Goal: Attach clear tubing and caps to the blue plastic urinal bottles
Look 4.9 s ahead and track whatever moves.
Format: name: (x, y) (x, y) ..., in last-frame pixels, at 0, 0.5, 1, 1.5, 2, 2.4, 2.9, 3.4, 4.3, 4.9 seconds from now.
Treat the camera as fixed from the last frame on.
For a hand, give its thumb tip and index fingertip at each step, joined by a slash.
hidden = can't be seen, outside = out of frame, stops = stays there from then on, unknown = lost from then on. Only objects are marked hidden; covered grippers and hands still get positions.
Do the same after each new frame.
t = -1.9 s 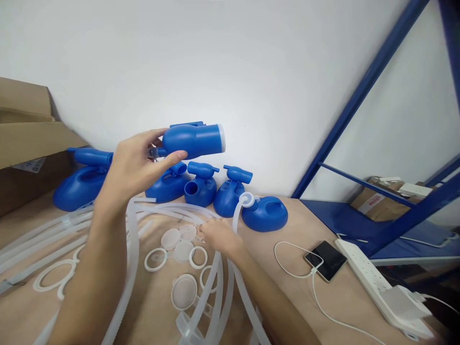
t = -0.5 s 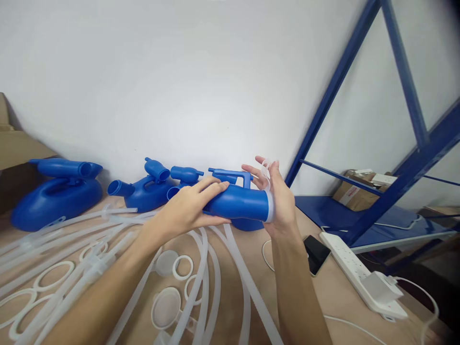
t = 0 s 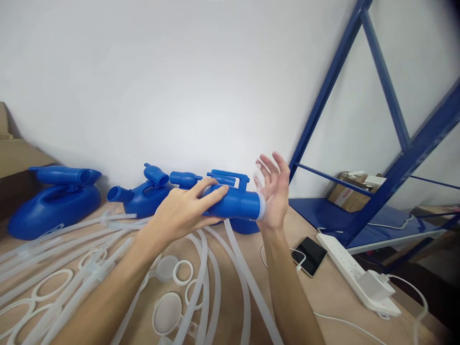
blue funnel receiver with clip: (229, 203) (219, 199) (221, 201) (222, 212) (223, 210) (223, 209) (222, 210) (221, 211) (216, 170) (242, 186)
clear tethered cap: (262, 206) (244, 196) (244, 199) (250, 218) (253, 215) (252, 214) (249, 214) (246, 215) (222, 146) hidden
clear tube with connector cap: (247, 275) (245, 275) (246, 275) (245, 282) (244, 280) (245, 278) (245, 279) (245, 278) (252, 284) (272, 287)
left hand: (221, 213)/(224, 188) (213, 209)/(217, 183) (214, 210)/(217, 183) (215, 219)/(223, 192) (216, 216)/(225, 191) (216, 214)/(223, 189) (213, 214)/(225, 192) (210, 215)/(226, 195) (215, 173)/(210, 183) unknown
right hand: (279, 169)/(261, 155) (239, 178)/(234, 168) (243, 183)/(232, 177) (243, 188)/(236, 190) (246, 184)/(241, 186) (244, 186)/(244, 187) (240, 193)/(241, 187) (238, 196)/(239, 192) (226, 221)/(230, 177) (277, 179)/(273, 167)

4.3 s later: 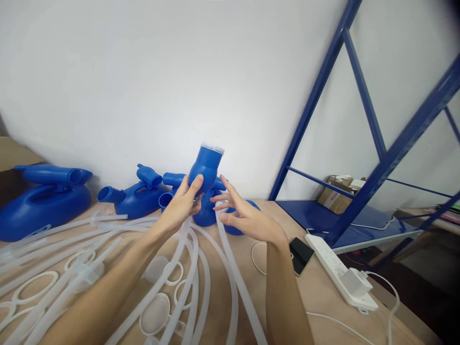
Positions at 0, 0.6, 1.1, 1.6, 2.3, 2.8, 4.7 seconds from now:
blue funnel receiver with clip: (205, 171) (234, 186) (244, 192) (251, 191) (244, 193) (257, 191) (257, 191)
blue urinal bottle: (239, 219) (239, 219) (239, 219) (249, 220) (247, 221) (248, 220) (243, 210)
clear tube with connector cap: (238, 278) (260, 283) (259, 278) (277, 288) (262, 281) (287, 292) (307, 250)
right hand: (215, 219)/(221, 177) (264, 180)/(262, 168) (264, 194)/(259, 193) (277, 203)/(271, 197) (260, 204)/(257, 199) (277, 211)/(271, 205) (298, 217)/(289, 203)

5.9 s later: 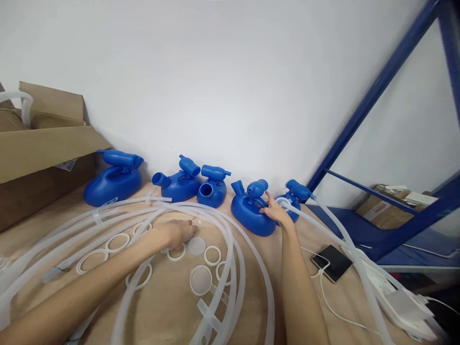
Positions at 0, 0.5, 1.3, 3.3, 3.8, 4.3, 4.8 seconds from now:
blue urinal bottle: (252, 214) (256, 223) (251, 226) stops
blue funnel receiver with clip: (257, 189) (262, 197) (259, 200) stops
small white ring: (176, 251) (176, 251) (189, 243) hidden hidden (249, 217) (249, 217)
small white ring: (212, 255) (212, 255) (212, 255) (212, 255) (212, 255) (221, 224) (229, 194)
left hand: (174, 249)/(192, 237) (183, 238)/(189, 238) (177, 255)/(184, 258) (237, 232)/(243, 229) (250, 214)/(247, 213) unknown
right hand: (261, 209)/(259, 193) (271, 218)/(259, 206) (263, 212)/(255, 206) (259, 213)/(252, 201) (260, 213)/(252, 200) unknown

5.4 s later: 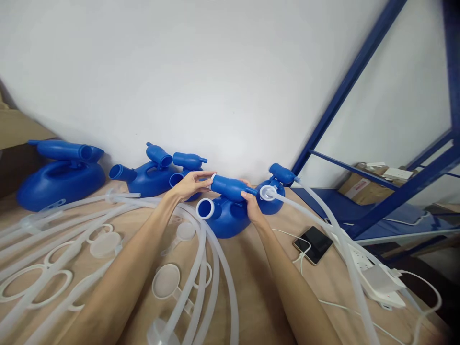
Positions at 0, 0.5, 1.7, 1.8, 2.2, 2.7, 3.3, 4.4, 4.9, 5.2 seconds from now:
blue funnel receiver with clip: (231, 189) (231, 188) (233, 188) (232, 188) (227, 184) (229, 179) (227, 172) (251, 181) (226, 172) (227, 172)
clear tethered cap: (185, 230) (185, 230) (185, 230) (185, 230) (182, 234) (185, 181) (187, 170) (216, 175) (198, 169) (199, 172)
left hand: (216, 180)/(218, 175) (214, 185)/(215, 175) (218, 173)/(220, 177) (207, 180)/(205, 186) (189, 242)/(190, 227) (188, 189)/(190, 175) (191, 170)/(192, 156) (222, 190)/(221, 160) (212, 183)/(213, 155) (218, 190)/(219, 155)
right hand: (241, 191)/(236, 179) (246, 186)/(235, 179) (248, 181)/(236, 177) (248, 180)/(235, 178) (236, 185)/(232, 174) (237, 180)/(236, 170) (236, 176)/(235, 164) (268, 161)/(240, 169) (257, 158)/(229, 171) (230, 178)/(232, 167)

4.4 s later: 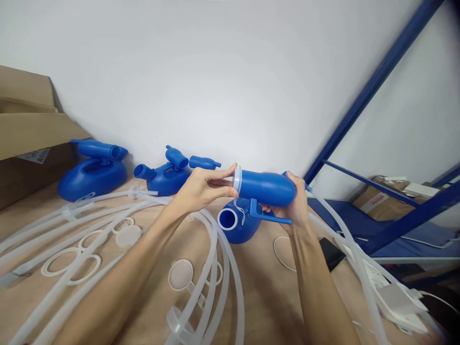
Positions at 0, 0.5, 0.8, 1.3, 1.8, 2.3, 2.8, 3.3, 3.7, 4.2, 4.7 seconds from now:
blue funnel receiver with clip: (266, 188) (243, 178) (245, 177) (240, 182) (228, 167) (236, 192) (238, 196) (238, 196) (240, 197) (241, 199) (231, 182)
clear tethered cap: (237, 180) (220, 174) (222, 177) (218, 181) (207, 170) (222, 185) (233, 184) (233, 186) (238, 189) (226, 177) (217, 169)
left hand: (242, 194)/(240, 166) (232, 187)/(232, 161) (238, 194)/(238, 162) (230, 178)/(233, 169) (220, 162)/(220, 156) (239, 191)/(237, 189) (241, 186)/(237, 186) (242, 186)/(238, 186) (243, 188)/(241, 187) (242, 202)/(252, 186) (228, 179)/(221, 160)
right hand: (284, 170)/(255, 175) (274, 167)/(245, 177) (248, 184)/(248, 173) (243, 187)/(236, 177) (226, 209)/(233, 186) (236, 195)/(241, 200) (243, 195)/(244, 201) (244, 195)/(242, 199) (245, 196)/(245, 203) (253, 188)/(250, 200) (256, 186)/(256, 178)

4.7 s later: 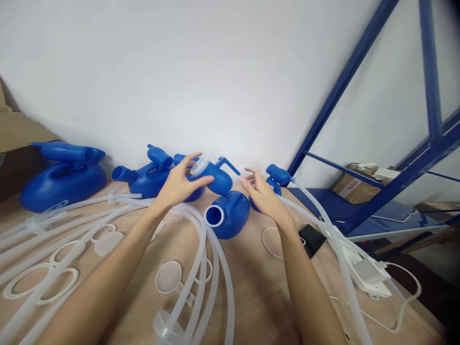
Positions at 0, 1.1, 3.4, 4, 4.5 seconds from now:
blue funnel receiver with clip: (215, 178) (223, 193) (232, 184) stops
clear tethered cap: (200, 166) (204, 188) hidden hidden hidden
clear tube with connector cap: (114, 197) (114, 197) hidden (99, 161) (195, 171)
left hand: (212, 175)/(204, 157) (212, 174)/(212, 196) unknown
right hand: (240, 181)/(241, 173) (222, 208)/(225, 184) (235, 198)/(235, 190) (230, 195)/(236, 176) (226, 200)/(237, 177)

